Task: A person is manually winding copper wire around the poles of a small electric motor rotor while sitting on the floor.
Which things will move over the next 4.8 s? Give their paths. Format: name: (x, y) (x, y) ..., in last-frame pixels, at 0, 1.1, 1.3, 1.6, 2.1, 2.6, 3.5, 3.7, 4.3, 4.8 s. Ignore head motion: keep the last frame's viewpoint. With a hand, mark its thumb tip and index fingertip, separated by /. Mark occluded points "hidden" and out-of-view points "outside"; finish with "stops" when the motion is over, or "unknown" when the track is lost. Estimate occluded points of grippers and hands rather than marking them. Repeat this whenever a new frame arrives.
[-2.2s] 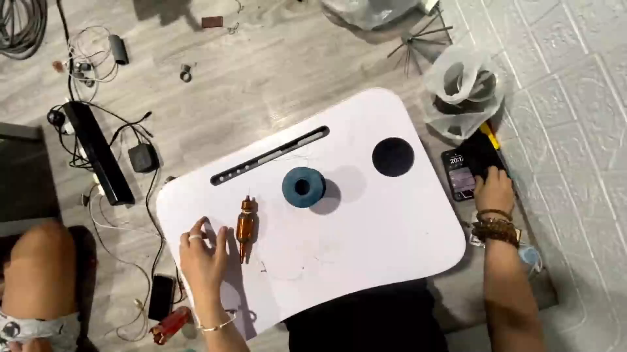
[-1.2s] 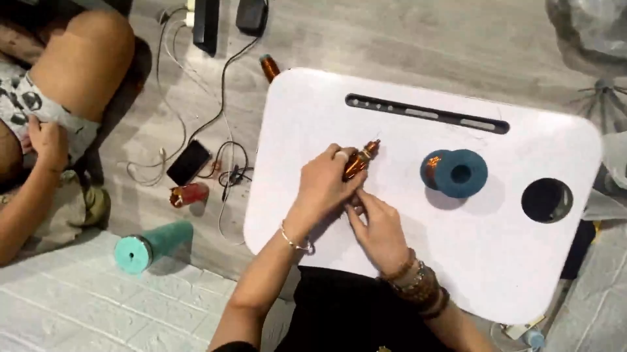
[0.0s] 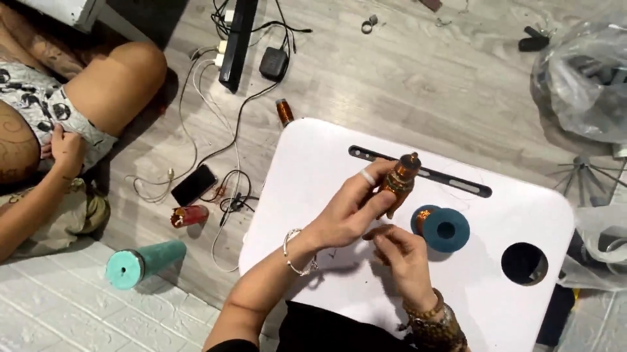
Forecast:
copper-wound motor rotor: (400, 182) (382, 170) (380, 170) (384, 178) (378, 175) (372, 171) (426, 151) (442, 136) (490, 128) (468, 108)
thin copper wire strand: hidden (371, 229) (373, 232) (378, 231) (373, 235) (374, 229) hidden hidden (498, 163) (489, 142)
left hand: (390, 197)/(408, 169) (377, 175)/(391, 137) (373, 171)/(387, 134) (379, 177)/(395, 136) (375, 171)/(384, 133) (366, 164)/(378, 128) (420, 147)/(430, 69) (437, 134)/(444, 54) (463, 141)/(484, 76) (441, 119)/(457, 49)
right hand: (379, 239)/(368, 242) (375, 258)/(364, 247) (385, 257)/(372, 245) (390, 247)/(377, 239) (374, 255)/(359, 252) (380, 245)/(365, 252) (435, 231)/(455, 192) (489, 228)/(484, 206) (578, 210)/(558, 172) (553, 161)/(544, 138)

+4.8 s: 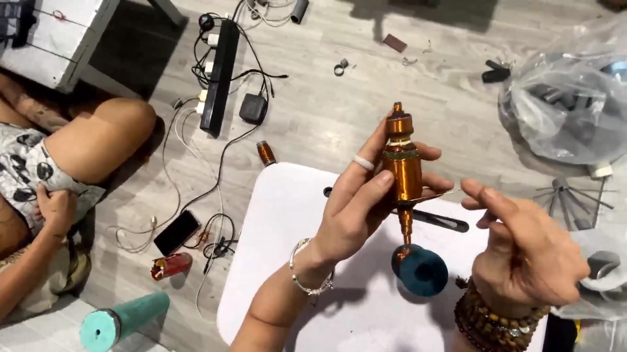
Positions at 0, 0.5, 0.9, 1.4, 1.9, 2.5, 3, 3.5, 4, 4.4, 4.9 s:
copper-wound motor rotor: (404, 171) (383, 156) (380, 153) (383, 159) (386, 164) (411, 179) (436, 216) (413, 190) stops
thin copper wire strand: (439, 196) (426, 171) (430, 172) (449, 174) (455, 181) (469, 205) (481, 213) (467, 213) stops
left hand: (389, 176)/(398, 113) (369, 160)/(388, 110) (373, 163)/(379, 105) (394, 185)/(387, 95) (396, 192)/(396, 103) (404, 201)/(434, 134) (433, 252)/(473, 174) (428, 207)/(449, 155) (431, 210)/(447, 166) (426, 213)/(448, 171) (427, 205)/(448, 165)
right hand: (495, 214)/(487, 191) (462, 186)/(456, 166) (474, 181)/(477, 157) (539, 210)/(525, 173) (574, 220)/(546, 185) (605, 272)/(578, 215) (582, 245)/(560, 205) (551, 248)/(551, 213) (537, 228)/(550, 196) (556, 236)/(559, 203) (547, 237)/(558, 207)

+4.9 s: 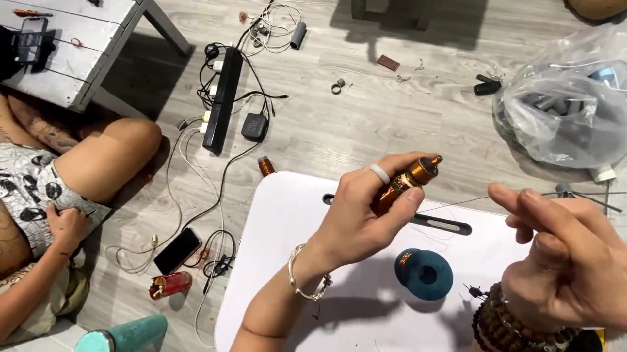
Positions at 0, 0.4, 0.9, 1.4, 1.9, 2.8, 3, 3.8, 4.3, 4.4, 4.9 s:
copper-wound motor rotor: (403, 187) (404, 161) (313, 128) (288, 128) (295, 130) (337, 146) (346, 151) (357, 145) (363, 154) (364, 154) (374, 144)
thin copper wire strand: (458, 202) hidden hidden hidden (351, 205) (360, 200) (364, 197) (394, 190) (398, 187) (399, 187) (412, 195)
left hand: (416, 196)/(433, 157) (399, 165)/(419, 124) (301, 121)/(308, 85) (274, 123)/(270, 74) (282, 127)/(274, 76) (331, 145)/(327, 86) (336, 150)/(342, 90) (356, 153)/(355, 92) (361, 153)/(373, 101) (362, 151)/(374, 102) (378, 169)/(368, 94)
right hand: (532, 222)/(538, 191) (541, 251)/(520, 232) (373, 246)/(350, 250) (366, 214)/(352, 223) (389, 211)/(371, 220) (372, 211)/(365, 209) (381, 207)/(374, 203) (418, 197)/(418, 193) (419, 193)/(423, 185) (421, 193)/(423, 187) (448, 205)/(438, 203)

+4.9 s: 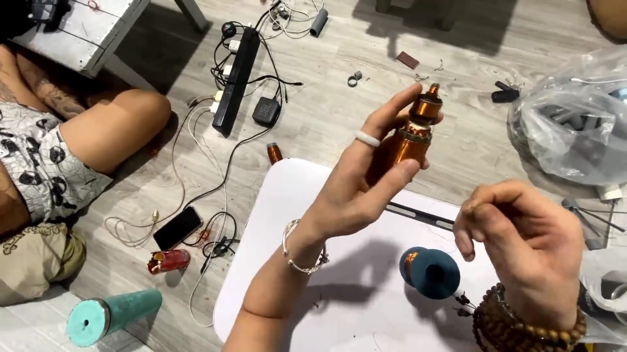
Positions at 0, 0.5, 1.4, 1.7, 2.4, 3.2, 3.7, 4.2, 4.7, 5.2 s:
copper-wound motor rotor: (412, 142) (422, 150) (365, 125) (377, 125) (418, 146) (437, 187) (443, 191) (443, 191) (433, 195) (434, 192)
thin copper wire strand: (441, 198) (448, 201) (406, 176) (428, 166) (437, 178) (450, 197) (461, 193) stops
left hand: (413, 168)/(414, 89) (415, 167)/(429, 100) (366, 151)/(350, 70) (378, 151)/(364, 73) (410, 174)/(420, 94) (428, 224)/(470, 141) (429, 223)/(471, 154) (417, 221)/(465, 159) (411, 210)/(462, 153) (437, 215)/(468, 157)
right hand: (478, 212)/(468, 209) (493, 210)/(478, 209) (435, 186)/(431, 188) (469, 172)/(466, 175) (437, 205)/(451, 182) (459, 197)/(463, 198) (469, 196)/(478, 197) (466, 196)/(475, 195) (462, 195)/(468, 193) (461, 194)/(471, 195)

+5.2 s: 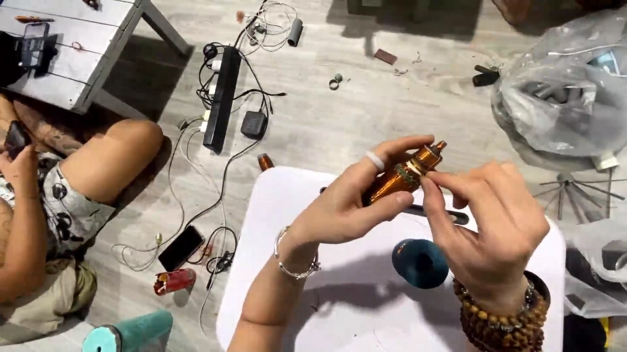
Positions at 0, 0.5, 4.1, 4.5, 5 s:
copper-wound motor rotor: (400, 179) (399, 179) (375, 212) (359, 208) (379, 262)
thin copper wire strand: (423, 175) (433, 171) (527, 198) (489, 217) (426, 247)
left hand: (406, 200)/(426, 141) (405, 201)/(424, 142) (372, 240)/(395, 171) (369, 236)/(379, 160) (386, 291)/(406, 211)
right hand: (427, 178)/(434, 177) (451, 171)/(457, 171) (568, 196)/(560, 194) (616, 242)/(621, 207) (444, 296)/(455, 248)

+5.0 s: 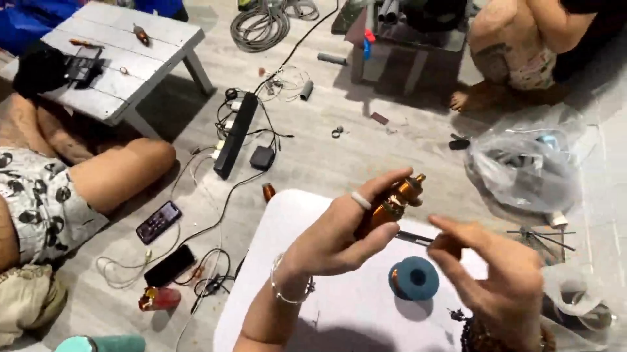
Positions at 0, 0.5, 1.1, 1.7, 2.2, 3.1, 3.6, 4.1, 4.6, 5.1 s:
copper-wound motor rotor: (391, 208) (421, 240) (413, 249) (407, 250) (396, 243) (390, 231) (427, 256) (420, 249) (432, 270) (434, 279)
thin copper wire strand: (417, 219) hidden hidden (426, 249) (451, 242) (441, 237) (449, 268) (445, 254) (454, 305) (447, 332)
left hand: (394, 232)/(411, 171) (417, 263)/(452, 210) (417, 274)/(444, 213) (409, 271)/(438, 213) (404, 264)/(424, 205) (402, 255)/(411, 189) (432, 276)/(451, 212) (417, 257)/(439, 207) (431, 283)/(461, 235) (435, 297)/(466, 249)
right hand: (430, 256)/(437, 216) (433, 263)/(431, 247) (427, 265)/(429, 252) (450, 253)/(441, 250) (518, 253)/(509, 254) (497, 249)/(487, 236) (465, 285)/(464, 269) (456, 283)/(465, 263) (460, 279)/(466, 244) (465, 290)/(463, 255)

